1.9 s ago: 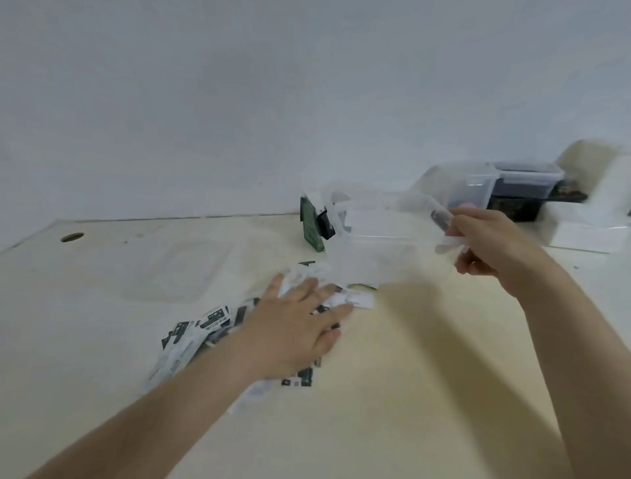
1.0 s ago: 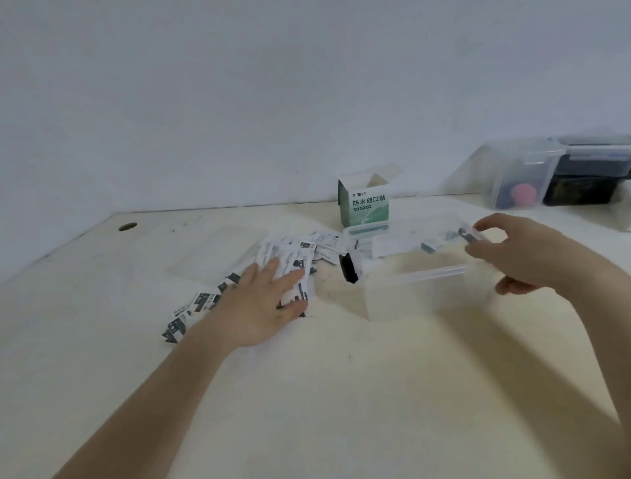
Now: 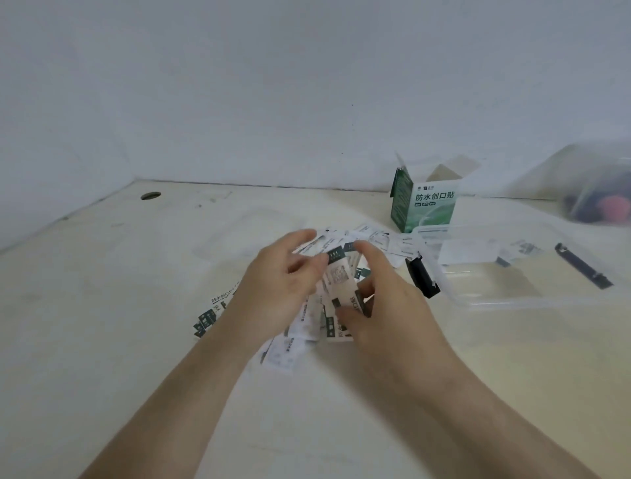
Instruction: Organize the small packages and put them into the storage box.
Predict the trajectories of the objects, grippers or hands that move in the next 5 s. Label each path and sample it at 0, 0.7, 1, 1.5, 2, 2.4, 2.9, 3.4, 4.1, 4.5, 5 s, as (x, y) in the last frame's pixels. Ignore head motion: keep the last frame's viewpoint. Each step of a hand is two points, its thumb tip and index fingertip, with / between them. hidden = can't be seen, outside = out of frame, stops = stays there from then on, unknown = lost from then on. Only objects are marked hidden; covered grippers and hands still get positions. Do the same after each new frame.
stack of white and green bandage packets: (340, 294) (357, 283) (336, 288) (346, 299) (344, 288) (342, 293) (356, 300) (367, 290) (362, 305) (355, 292) (368, 294)
left hand: (324, 252)/(322, 223) (306, 255)/(318, 251) (326, 263)/(320, 250) (275, 237)/(281, 207) (344, 265)/(351, 237) (332, 267)/(325, 208) (327, 270)/(323, 262) (319, 265)/(316, 222) (385, 360)/(377, 230) (371, 341)/(348, 224) (308, 289)/(303, 275)
right hand: (338, 301)/(344, 236) (362, 291)/(340, 253) (333, 288)/(323, 273) (354, 298)/(323, 283) (355, 254)/(312, 269) (346, 262)/(317, 287) (351, 282)/(339, 293) (364, 274)/(349, 275) (353, 268)/(329, 274) (346, 277)/(328, 288) (363, 278)/(341, 281)

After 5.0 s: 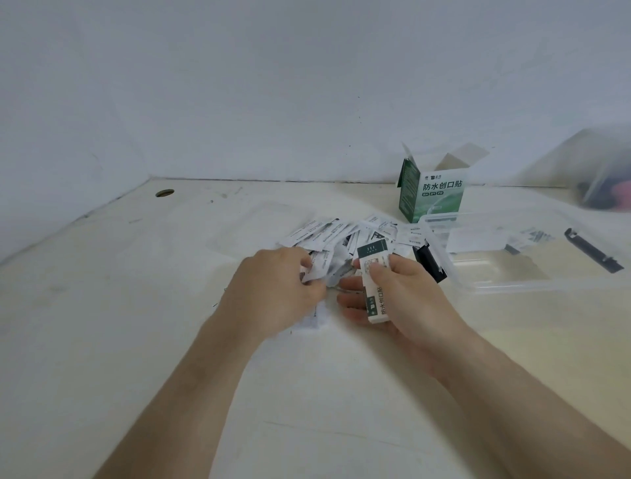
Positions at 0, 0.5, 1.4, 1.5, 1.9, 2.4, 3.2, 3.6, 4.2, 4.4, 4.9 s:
stack of white and green bandage packets: (376, 281) (370, 251) (361, 233) (366, 231) (366, 234) (376, 232) (325, 252) (342, 251) stops
left hand: (317, 277)/(312, 264) (325, 242)/(328, 221) (332, 225)/(342, 247) (329, 228)/(338, 234) (340, 254)/(351, 245) (318, 219)/(328, 240) (303, 201)/(342, 201) (330, 221)/(301, 184) (372, 307)/(378, 221) (346, 270)/(348, 193) (343, 260)/(342, 184)
right hand: (371, 266)/(349, 269) (335, 253)/(334, 251) (333, 218)/(329, 216) (340, 225)/(336, 220) (365, 197)/(344, 222) (384, 204)/(361, 215) (318, 236)/(297, 250) (323, 247)/(320, 249) (327, 273)/(328, 270) (329, 281)/(338, 272) (338, 270)/(301, 267)

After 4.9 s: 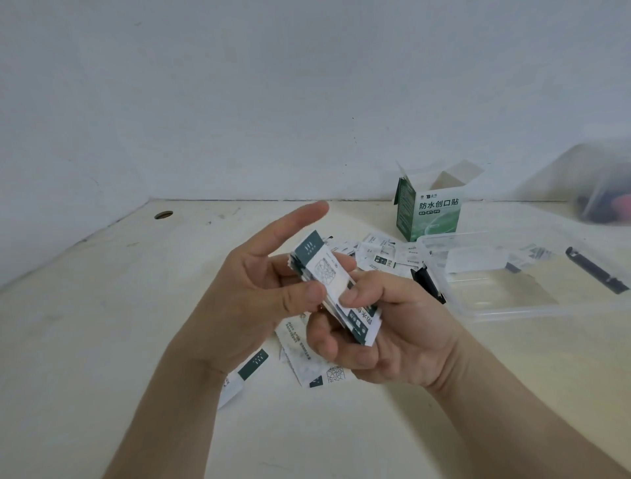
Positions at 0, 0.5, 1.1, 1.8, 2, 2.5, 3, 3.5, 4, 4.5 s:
stack of white and green bandage packets: (334, 287) (318, 289) (321, 271) (379, 221) (458, 210) (509, 263) (475, 279) (450, 290) (444, 291) (454, 306)
left hand: (334, 294)/(332, 214) (328, 280)/(325, 229) (356, 317)/(345, 215) (398, 209)/(391, 195) (457, 209)/(451, 192) (509, 257)/(505, 228) (442, 243)/(445, 211) (428, 266)/(429, 238) (415, 270)/(424, 245) (391, 283)/(411, 256)
right hand: (329, 304)/(292, 300) (300, 302)/(323, 305) (319, 271)/(320, 281) (385, 250)/(403, 243) (455, 242)/(475, 238) (496, 262)/(487, 249) (483, 283)/(481, 277) (445, 293)/(457, 289) (467, 270)/(457, 282) (456, 206)/(450, 221)

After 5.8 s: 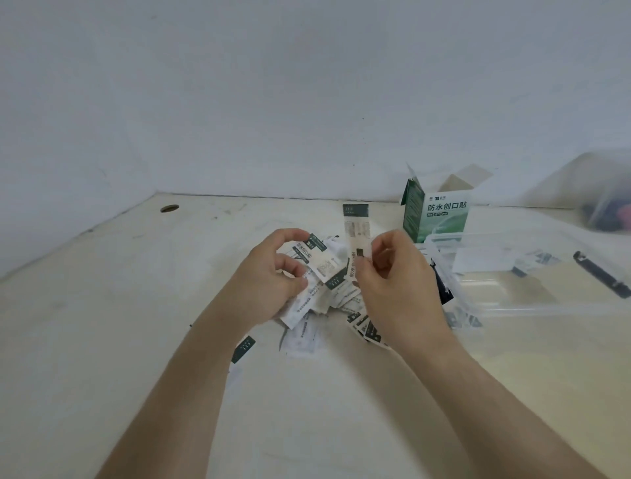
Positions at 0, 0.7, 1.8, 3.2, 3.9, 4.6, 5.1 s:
stack of white and green bandage packets: (358, 242) (359, 261) (368, 260) (362, 281) (367, 270) (346, 277) (359, 275)
left hand: (301, 281)/(313, 240) (310, 242)/(307, 216) (336, 243)/(348, 263) (286, 311)/(264, 284) (337, 250)/(332, 242) (350, 273)/(348, 250) (379, 303)/(343, 201)
right hand: (357, 252)/(362, 255) (347, 275)/(346, 261) (352, 260)/(332, 267) (346, 265)/(329, 272) (330, 257)/(337, 268) (340, 250)/(322, 285) (338, 247)/(328, 271)

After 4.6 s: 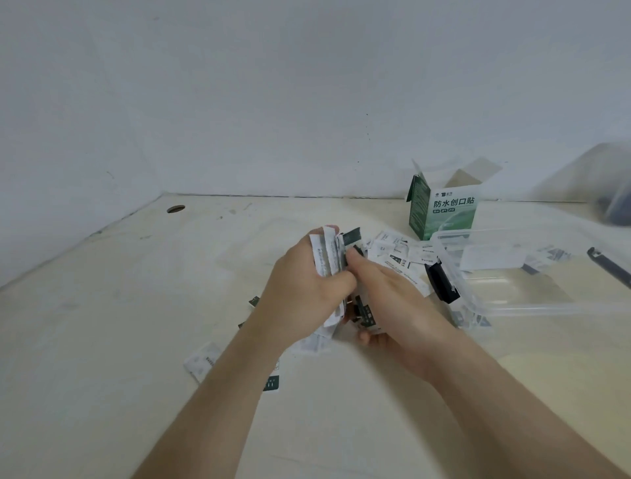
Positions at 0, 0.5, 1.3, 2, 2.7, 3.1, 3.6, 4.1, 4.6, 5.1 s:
stack of white and green bandage packets: (350, 277) (363, 275) (349, 269) (340, 269) (341, 262) (323, 271) (356, 260) (355, 251) (344, 250) (345, 252)
left hand: (354, 272)/(352, 249) (383, 302)/(347, 199) (367, 316)/(372, 244) (365, 300)/(352, 239) (338, 260)/(339, 189) (327, 251)/(327, 240) (307, 289)/(305, 282) (315, 249)/(314, 246) (328, 246)/(342, 241) (374, 305)/(356, 188)
right hand: (343, 249)/(326, 284) (341, 246)/(331, 271) (337, 266)/(316, 274) (337, 248)/(314, 269) (352, 253)/(325, 268) (328, 264)/(317, 284) (343, 259)/(361, 268) (347, 251)/(358, 259) (344, 254)/(353, 256) (345, 249)/(337, 257)

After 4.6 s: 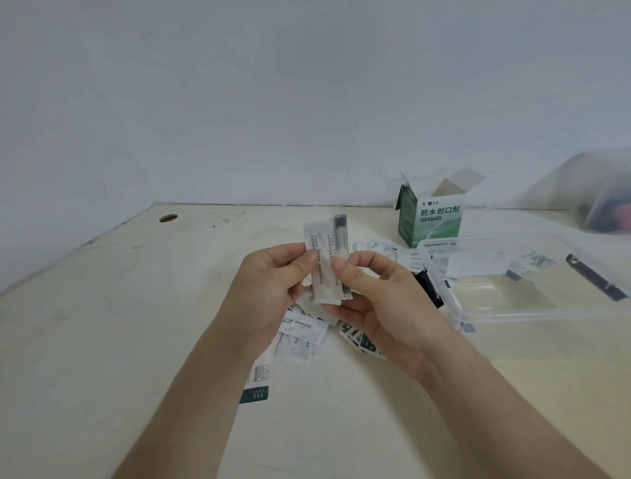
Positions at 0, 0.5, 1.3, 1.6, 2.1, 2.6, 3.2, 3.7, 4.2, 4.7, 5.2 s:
stack of white and green bandage packets: (332, 260) (332, 262) (325, 269) (365, 241) (514, 257) (494, 294) (478, 303) (477, 300) (476, 300) (481, 304) (481, 304)
left hand: (317, 255)/(330, 251) (361, 313)/(342, 200) (372, 330)/(363, 251) (417, 295)/(405, 216) (441, 252)/(452, 251) (437, 263)/(453, 262) (435, 265)/(457, 267) (436, 264)/(457, 266) (435, 265)/(455, 267) (387, 239)/(413, 233) (249, 416)/(258, 311)
right hand: (331, 264)/(341, 265) (332, 259)/(325, 267) (317, 270)/(313, 278) (354, 237)/(341, 254) (492, 270)/(513, 269) (472, 298)/(503, 289) (462, 288)/(479, 278) (475, 297)/(481, 280) (475, 290)/(473, 280) (439, 211)/(442, 215) (310, 312)/(308, 268)

